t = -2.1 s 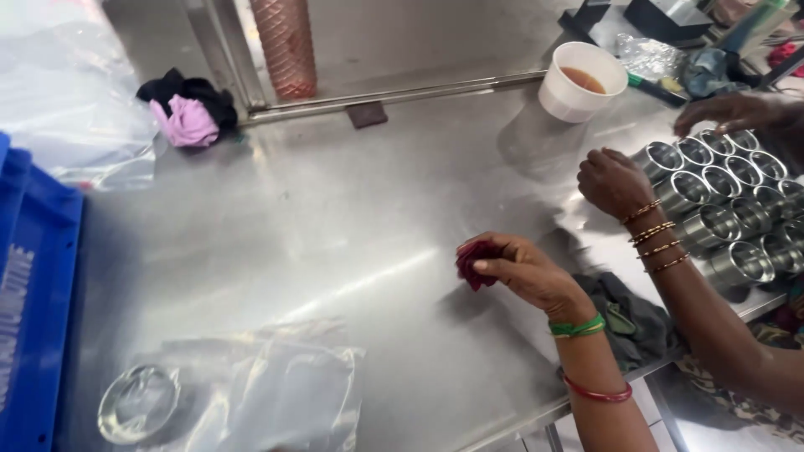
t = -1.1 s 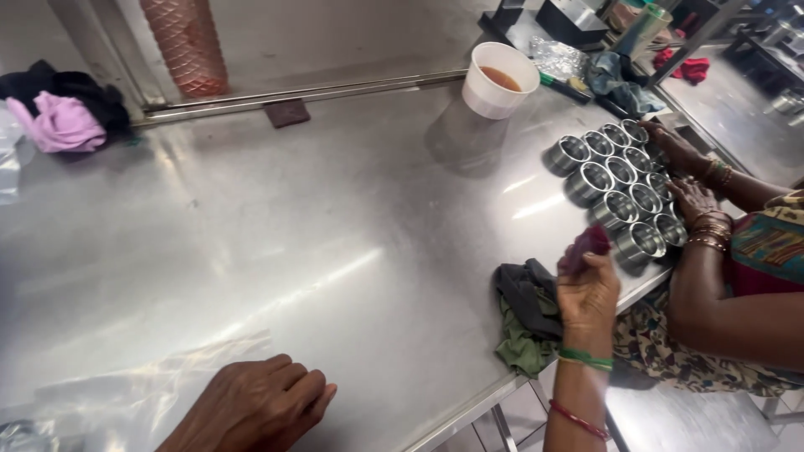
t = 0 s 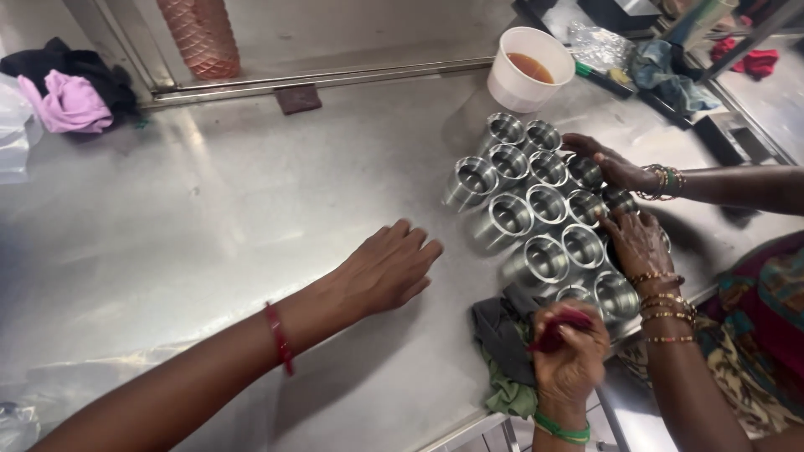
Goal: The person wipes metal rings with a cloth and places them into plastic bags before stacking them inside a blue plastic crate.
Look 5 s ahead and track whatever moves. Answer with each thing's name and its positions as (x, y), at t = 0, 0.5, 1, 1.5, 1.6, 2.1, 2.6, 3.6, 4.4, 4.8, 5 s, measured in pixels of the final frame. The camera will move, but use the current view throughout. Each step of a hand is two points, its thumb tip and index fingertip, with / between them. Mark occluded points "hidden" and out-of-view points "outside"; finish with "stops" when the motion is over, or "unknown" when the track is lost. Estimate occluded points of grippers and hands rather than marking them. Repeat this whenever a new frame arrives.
maroon cloth: (563, 329) (568, 346) (564, 333) (443, 320) (397, 336) (313, 356) (449, 354) (466, 340) (405, 334) (492, 341) (481, 345)
steel ring: (474, 178) (436, 190) (402, 230) (282, 304) (275, 309) outside (112, 269) (80, 257) stops
steel ring: (507, 216) (478, 234) (433, 281) (311, 360) (311, 360) (311, 360) (311, 360) (239, 230) (83, 228) stops
steel ring: (507, 163) (467, 163) (429, 188) (337, 237) (337, 237) (337, 237) (337, 237) (337, 237) (300, 347) (162, 251) (162, 251)
steel ring: (546, 203) (513, 215) (472, 253) (378, 315) (378, 315) (378, 315) (378, 315) (378, 315) (378, 315) (403, 316) (394, 317)
steel ring: (546, 168) (511, 175) (472, 209) (384, 259) stops
left hand: (422, 283)/(426, 255) (522, 227)/(525, 178) (462, 252)/(466, 215) (295, 329)/(314, 258) (310, 329)/(321, 257) (268, 447)/(275, 337) (245, 297)/(233, 235) (297, 257)/(310, 198) (346, 361)/(359, 290) (402, 349)/(399, 273) (402, 357)/(411, 283)
right hand: (563, 333)/(567, 314) (607, 241)/(579, 224) (609, 241)/(572, 225) (448, 309)/(468, 281) (411, 321)/(435, 285) (309, 378)/(306, 292) (454, 343)/(460, 310) (464, 339)/(497, 294) (412, 342)/(414, 286) (495, 335)/(530, 302) (487, 342)/(512, 307)

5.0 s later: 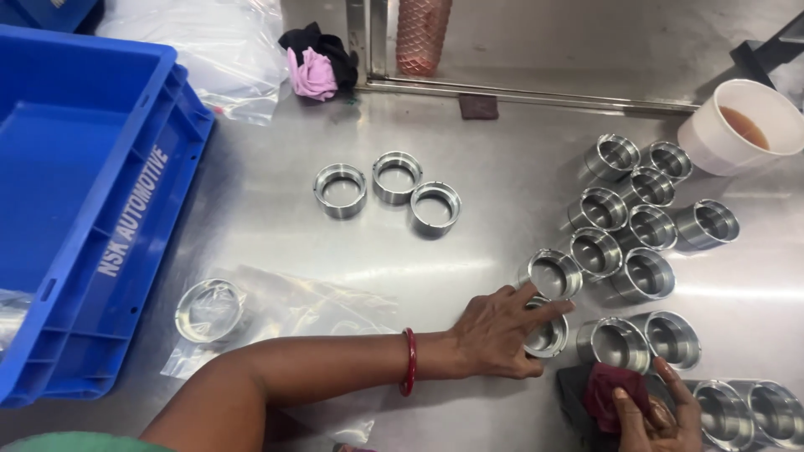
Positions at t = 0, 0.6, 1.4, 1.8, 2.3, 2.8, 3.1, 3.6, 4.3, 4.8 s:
maroon cloth: (616, 394) (496, 373) (594, 373) (579, 353) (577, 373) (553, 387) (538, 397) (595, 376) (484, 333) (495, 341)
steel ring: (544, 329) (513, 378) (481, 239) (481, 239) (438, 206) (349, 170) stops
steel ring: (554, 274) (554, 274) (574, 336) (562, 340) (497, 204) (376, 136) stops
steel ring: (613, 156) (613, 156) (613, 156) (613, 156) (613, 156) (613, 156) (626, 172) (497, 216) (431, 295) (447, 319)
steel ring: (601, 210) (601, 210) (601, 210) (601, 210) (601, 210) (601, 210) (570, 240) (523, 285) (480, 306) (480, 306)
steel ring: (649, 187) (649, 187) (649, 187) (649, 187) (649, 187) (649, 187) (667, 214) (556, 236) (519, 257) (519, 257)
steel ring: (666, 161) (666, 161) (666, 161) (666, 161) (666, 161) (666, 161) (675, 184) (555, 193) (514, 206) (514, 206)
steel ring: (651, 229) (651, 229) (651, 229) (651, 229) (651, 229) (651, 229) (651, 229) (602, 265) (582, 267) (582, 267)
left hand: (537, 371)/(564, 303) (511, 395)/(514, 325) (608, 338)/(573, 304) (563, 380)/(582, 309) (513, 226)/(496, 174) (624, 223)/(647, 174) (678, 244)/(686, 197) (570, 245)/(554, 203) (455, 293)/(444, 281) (450, 356)/(466, 284)
right hand: (625, 394)/(667, 368) (548, 398)/(550, 319) (602, 383)/(644, 338) (591, 360)/(610, 300) (594, 386)/(617, 339) (571, 405)/(592, 363) (556, 412)/(577, 374) (612, 387)/(637, 345) (497, 360)/(534, 295) (511, 355)/(523, 292)

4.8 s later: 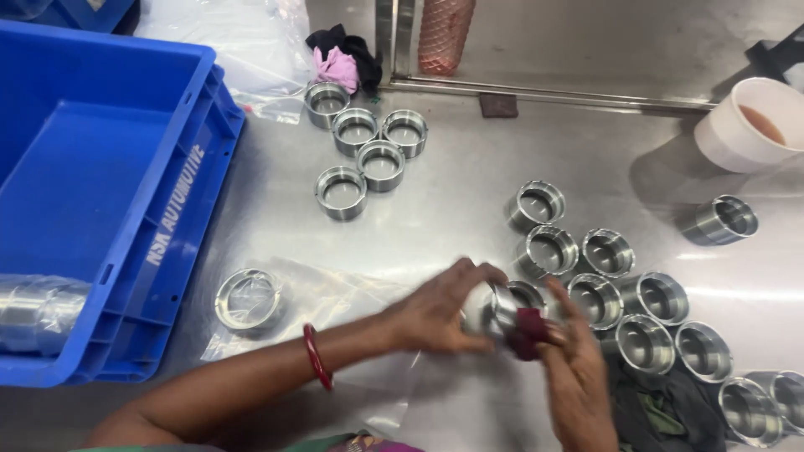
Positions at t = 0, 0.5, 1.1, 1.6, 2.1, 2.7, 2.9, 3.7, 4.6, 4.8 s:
maroon cloth: (529, 333) (601, 397) (573, 354) (607, 372) (579, 350) (597, 378) (562, 393) (648, 417) (790, 283) outside
steel ring: (492, 310) (428, 205) stops
steel ring: (524, 299) (527, 319) (501, 294) (482, 239) stops
steel ring: (549, 251) (549, 251) (549, 251) (558, 272) (558, 317) (423, 161) stops
steel ring: (538, 205) (538, 205) (538, 205) (538, 205) (538, 205) (559, 266) (574, 354) (472, 162) stops
steel ring: (592, 301) (592, 301) (592, 301) (592, 301) (592, 301) (592, 301) (592, 301) (612, 322) (566, 288) (551, 265)
left hand: (489, 347)/(501, 278) (521, 350)/(540, 292) (485, 323)/(518, 284) (574, 306)/(551, 250) (542, 343)/(570, 290) (572, 297)/(555, 258) (584, 369)/(560, 330) (597, 360)/(626, 296) (557, 316)/(575, 269) (554, 299)/(552, 247)
right hand: (545, 346)/(555, 286) (615, 388)/(655, 357) (582, 363)/(594, 311) (615, 381)/(661, 340) (578, 362)/(588, 304) (617, 385)/(658, 349) (566, 389)/(575, 321) (659, 408)/(703, 384) (785, 288)/(803, 259) outside

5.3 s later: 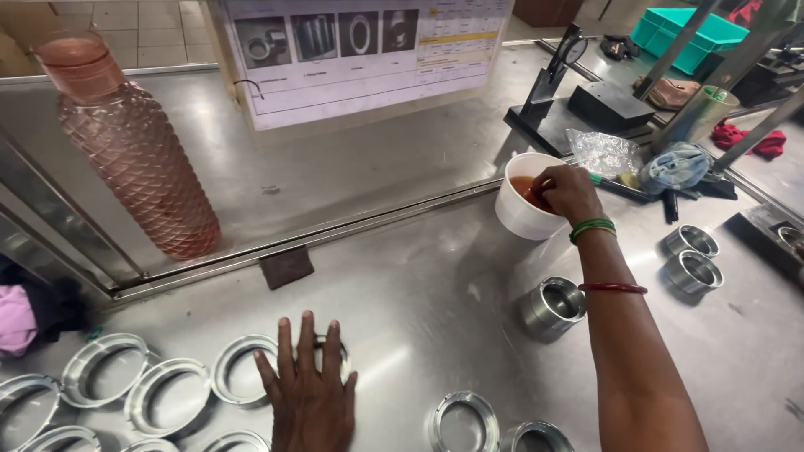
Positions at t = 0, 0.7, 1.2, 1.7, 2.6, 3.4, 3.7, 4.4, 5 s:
maroon cloth: (540, 191) (609, 332) outside outside outside outside outside outside outside
steel ring: (320, 358) (291, 348) stops
steel ring: (465, 423) outside outside outside outside stops
steel ring: outside outside outside outside outside (384, 421) (384, 421) (384, 421) (285, 369)
steel ring: (538, 441) (538, 441) (538, 441) (538, 441) (538, 441) outside outside (458, 451) (343, 335)
left hand: (356, 375)/(334, 318) outside/(437, 420) outside outside/(383, 446) outside outside/(562, 423) outside outside/(473, 402) (380, 323)/(362, 288)
right hand: (548, 193)/(536, 183) (612, 319)/(600, 300) outside outside outside outside outside outside outside

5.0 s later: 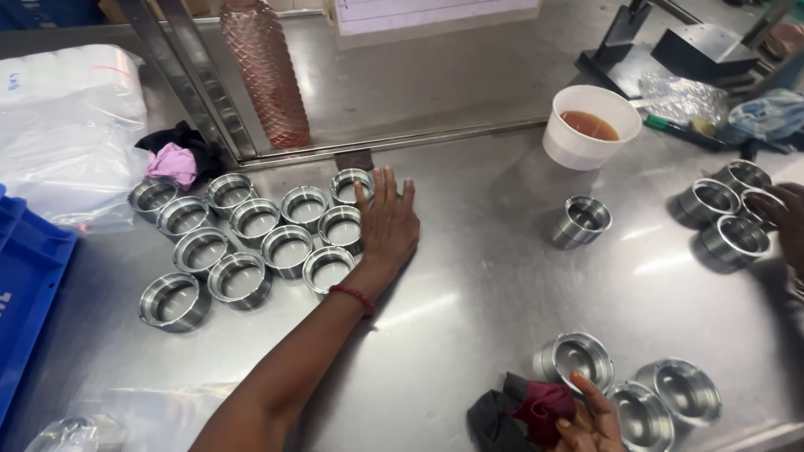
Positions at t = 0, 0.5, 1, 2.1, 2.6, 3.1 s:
maroon cloth: (545, 408) (544, 394) (543, 379) outside (584, 418) (499, 418)
steel ring: (583, 220) (594, 219) (495, 298) (379, 264) stops
steel ring: (578, 360) (578, 360) (578, 360) (578, 360) (534, 337) (453, 398)
left hand: (419, 214)/(406, 184) (612, 266)/(641, 216) (495, 324)/(503, 276) (463, 293)/(475, 267) (560, 352)/(523, 322) outside/(471, 365)

